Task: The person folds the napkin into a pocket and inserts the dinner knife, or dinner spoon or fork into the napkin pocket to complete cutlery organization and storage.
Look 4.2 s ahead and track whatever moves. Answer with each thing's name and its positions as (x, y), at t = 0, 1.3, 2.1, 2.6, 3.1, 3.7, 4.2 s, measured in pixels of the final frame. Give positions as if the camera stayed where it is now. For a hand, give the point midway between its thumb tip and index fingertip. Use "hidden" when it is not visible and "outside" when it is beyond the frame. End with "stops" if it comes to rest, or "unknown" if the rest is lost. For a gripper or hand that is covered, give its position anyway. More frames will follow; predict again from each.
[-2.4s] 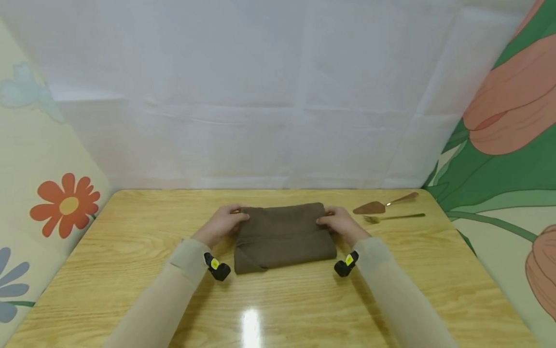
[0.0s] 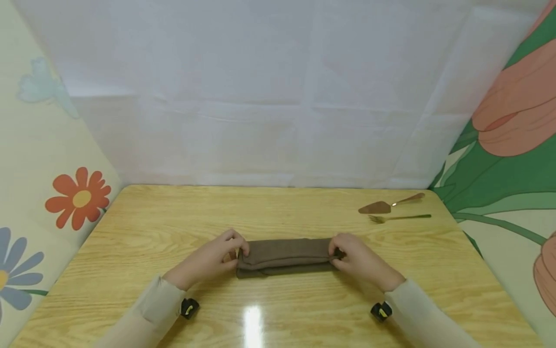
left hand: (226, 256) (233, 272) (226, 276) (226, 268) (227, 266) (232, 251) (231, 261)
right hand: (313, 257) (316, 265) (275, 263) (251, 265) (244, 268) (246, 253) (244, 251)

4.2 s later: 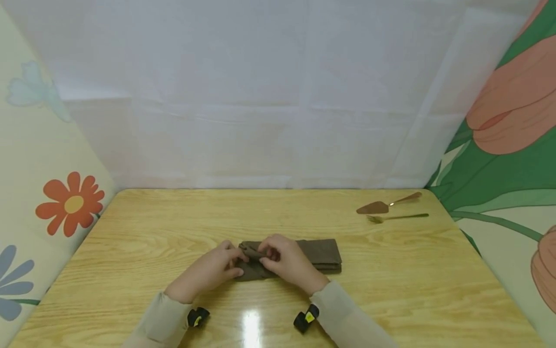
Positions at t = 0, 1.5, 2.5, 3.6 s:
right hand: (242, 254) (236, 267) (236, 275) (241, 273)

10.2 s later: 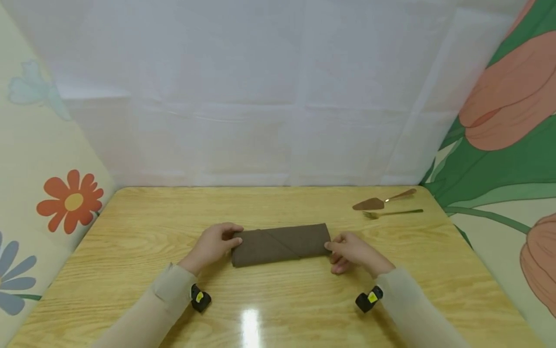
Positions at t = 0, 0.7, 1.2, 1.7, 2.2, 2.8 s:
left hand: (226, 233) (232, 245) (238, 251) (242, 257) (243, 257) (257, 257)
right hand: (310, 243) (302, 219) (286, 215) (279, 211) (274, 212) (287, 207)

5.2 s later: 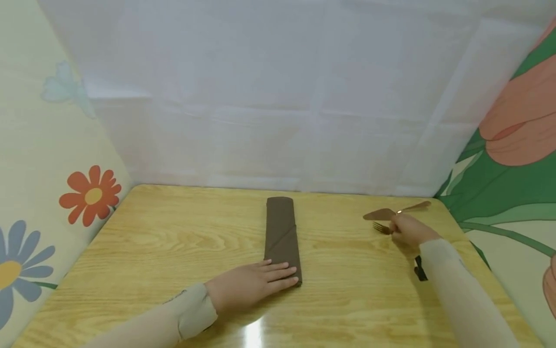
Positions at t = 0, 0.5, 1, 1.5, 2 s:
gold fork: (402, 235) (396, 244) (383, 225) (367, 219) (347, 209)
right hand: (361, 225) (361, 223) (355, 205) (351, 192) (336, 185)

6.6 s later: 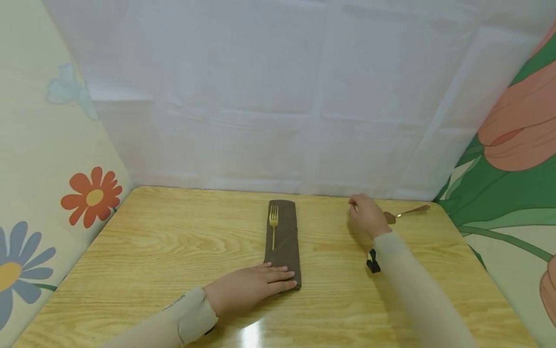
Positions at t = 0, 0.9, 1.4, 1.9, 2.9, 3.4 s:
copper cake-server knife: (397, 216) (397, 216) (400, 222) (397, 225) (391, 232) (377, 227)

